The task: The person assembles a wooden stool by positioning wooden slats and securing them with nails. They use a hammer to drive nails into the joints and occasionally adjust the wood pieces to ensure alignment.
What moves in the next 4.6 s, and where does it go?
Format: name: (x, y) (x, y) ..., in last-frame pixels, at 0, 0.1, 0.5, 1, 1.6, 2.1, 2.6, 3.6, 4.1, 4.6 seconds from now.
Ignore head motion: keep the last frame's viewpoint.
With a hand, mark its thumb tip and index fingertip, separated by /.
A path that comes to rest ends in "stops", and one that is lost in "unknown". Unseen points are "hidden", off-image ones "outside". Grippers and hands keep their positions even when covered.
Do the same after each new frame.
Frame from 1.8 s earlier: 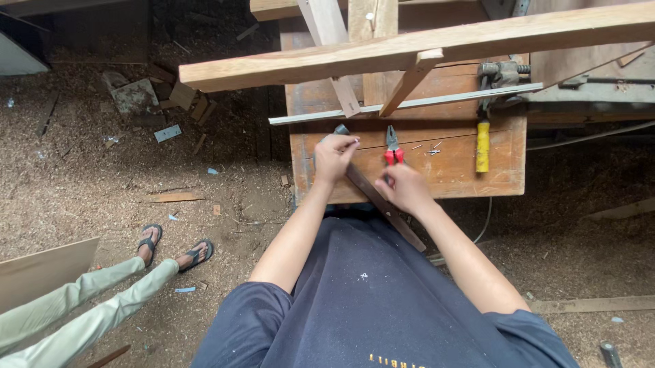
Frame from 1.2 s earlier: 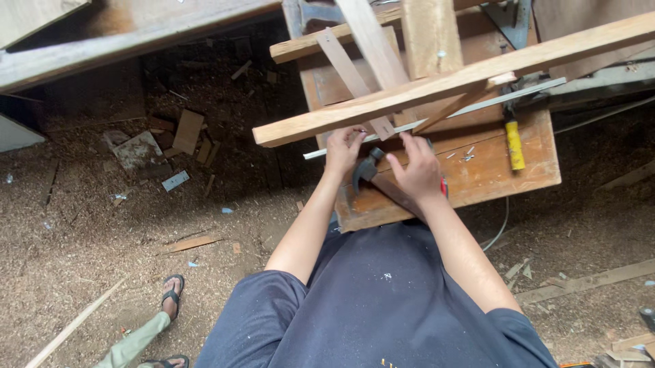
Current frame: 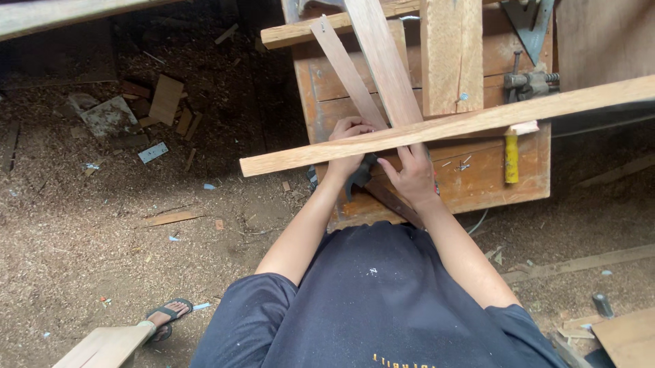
claw hammer with wooden handle: (387, 197) (387, 197) (390, 199) (398, 202) (425, 196) (429, 186) (423, 185) (420, 184) (423, 182) (426, 188)
right hand: (379, 159)/(391, 135) (380, 155)/(391, 135) (399, 204)/(408, 190) (396, 211)/(405, 196) (428, 214)/(431, 199) (424, 202)/(427, 189) (418, 199)/(424, 184) (414, 201)/(420, 187) (416, 198)/(422, 186) (420, 204)/(427, 191)

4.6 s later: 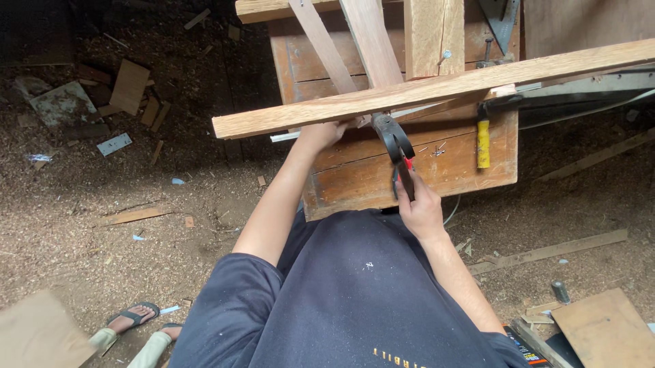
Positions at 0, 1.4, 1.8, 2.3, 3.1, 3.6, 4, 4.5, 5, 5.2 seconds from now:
claw hammer with wooden handle: (403, 172) (399, 172) (395, 176) (406, 192) (400, 174) (398, 179) (394, 169) (392, 170) (424, 199) (449, 202)
left hand: (354, 121)/(354, 107) (368, 75)/(364, 72) (366, 77)/(358, 82) (367, 76)/(357, 83) (363, 80)/(358, 59) (362, 84)/(352, 66) (360, 81)/(350, 67) (363, 82)/(356, 60) (379, 132)/(380, 127) (413, 155)/(413, 150)
right hand: (398, 183)/(405, 171) (393, 178)/(400, 168) (387, 179)/(393, 163) (393, 191)/(392, 177) (394, 188)/(401, 175) (394, 193)/(400, 179) (390, 178)/(395, 170) (390, 180)/(396, 171) (416, 200)/(426, 187) (437, 202)/(445, 189)

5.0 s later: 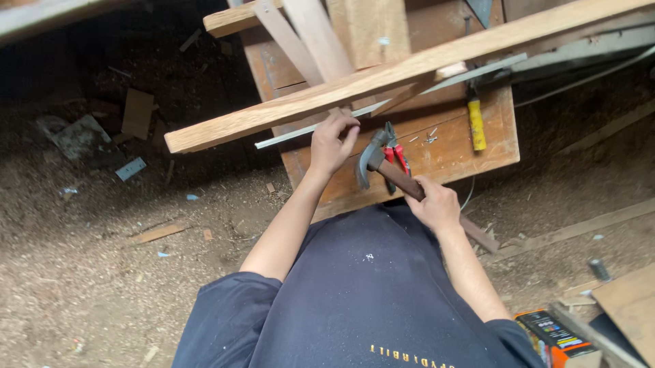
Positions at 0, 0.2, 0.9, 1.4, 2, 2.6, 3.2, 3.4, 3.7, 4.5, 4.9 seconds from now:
claw hammer with wooden handle: (414, 190) (441, 191) (468, 188) (450, 182) (409, 180) (406, 187) (397, 161) (398, 156) (395, 156) (391, 157) (388, 155)
small steel nail: hidden hidden hidden (375, 132) (346, 112) hidden hidden hidden hidden hidden hidden
left hand: (357, 129)/(357, 124) (394, 148)/(394, 143) (419, 137)/(415, 136) (374, 135)/(371, 128) (344, 112)/(340, 104) stops
right hand: (406, 192)/(414, 178) (429, 192)/(435, 178) (451, 191)/(451, 175) (440, 189)/(440, 170) (400, 184)/(409, 169) (400, 191)/(408, 176) (394, 172)/(395, 149) (393, 164)/(395, 144) (389, 167)/(393, 146) stops

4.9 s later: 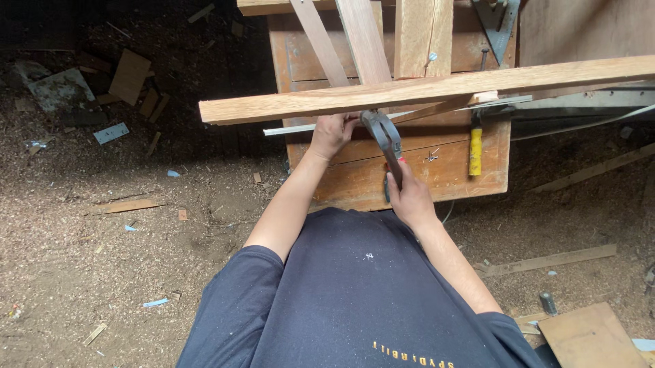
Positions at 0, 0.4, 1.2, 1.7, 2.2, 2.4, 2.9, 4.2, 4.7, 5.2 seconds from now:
claw hammer with wooden handle: (394, 166) (402, 171) (407, 177) (393, 175) (387, 166) (391, 172) (380, 157) (441, 195) (462, 187) (466, 176)
left hand: (358, 120)/(356, 111) (350, 108)/(354, 97) (362, 74)/(359, 67) (363, 74)/(361, 67) (361, 73)/(359, 64) (363, 72)/(361, 63) (356, 66)/(357, 60) (403, 175)/(408, 165) (435, 153)/(436, 147) (434, 154)/(432, 150)
right hand: (391, 178)/(396, 161) (398, 184)/(402, 169) (398, 189)/(400, 176) (392, 192)/(396, 179) (383, 176)/(387, 166) (386, 189)/(391, 178) (372, 171)/(381, 164) (435, 203)/(445, 198) (457, 192)/(457, 193) (462, 183)/(459, 189)

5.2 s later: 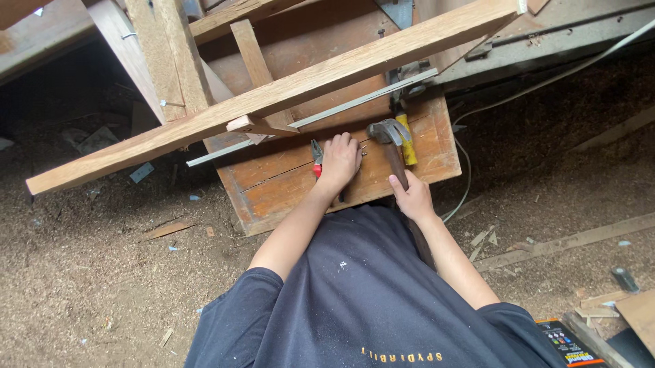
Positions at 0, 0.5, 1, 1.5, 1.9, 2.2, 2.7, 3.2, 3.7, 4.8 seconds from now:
claw hammer with wooden handle: (397, 168) (389, 175) (323, 194) (217, 232) (179, 237) (185, 208) (180, 119) (177, 128) (179, 120) (167, 110)
small steel nail: hidden hidden (296, 174) (188, 216) (156, 207) (150, 185) (142, 66) hidden hidden hidden
left hand: (360, 151)/(356, 148) (355, 155)/(350, 149) (296, 176)/(295, 172) (186, 220)/(187, 212) (152, 208)/(154, 205) (146, 185)/(149, 178) (139, 68)/(140, 60) (170, 32)/(177, 23) (165, 30)/(172, 21) (169, 36)/(174, 31)
right hand: (392, 177)/(396, 183) (379, 182)/(383, 181) (319, 209)/(325, 202) (210, 248)/(219, 242) (174, 249)/(184, 240) (177, 221)/(188, 215) (168, 132)/(176, 132) (161, 129)/(169, 134) (163, 123)/(175, 126) (151, 114)/(161, 112)

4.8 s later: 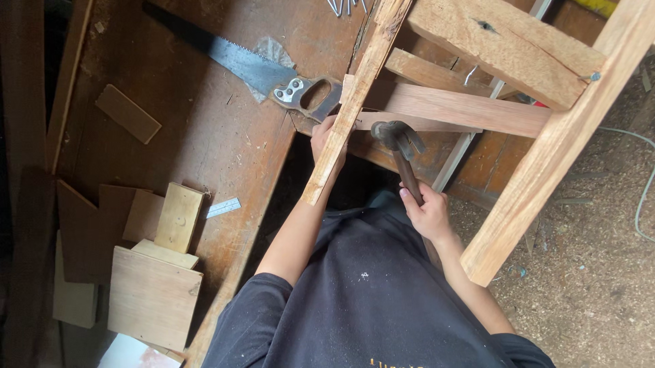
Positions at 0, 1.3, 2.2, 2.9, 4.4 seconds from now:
claw hammer with wooden handle: (407, 176) (396, 172) (388, 174) (387, 173) (359, 177)
left hand: (352, 127)/(352, 121) (353, 126)/(348, 117) (352, 130)/(350, 112) (353, 132)/(348, 114) (352, 135)/(338, 101)
right hand: (402, 190)/(402, 183) (391, 186)/(393, 177) (383, 194)/(386, 185) (383, 189)/(386, 181) (360, 187)/(367, 184)

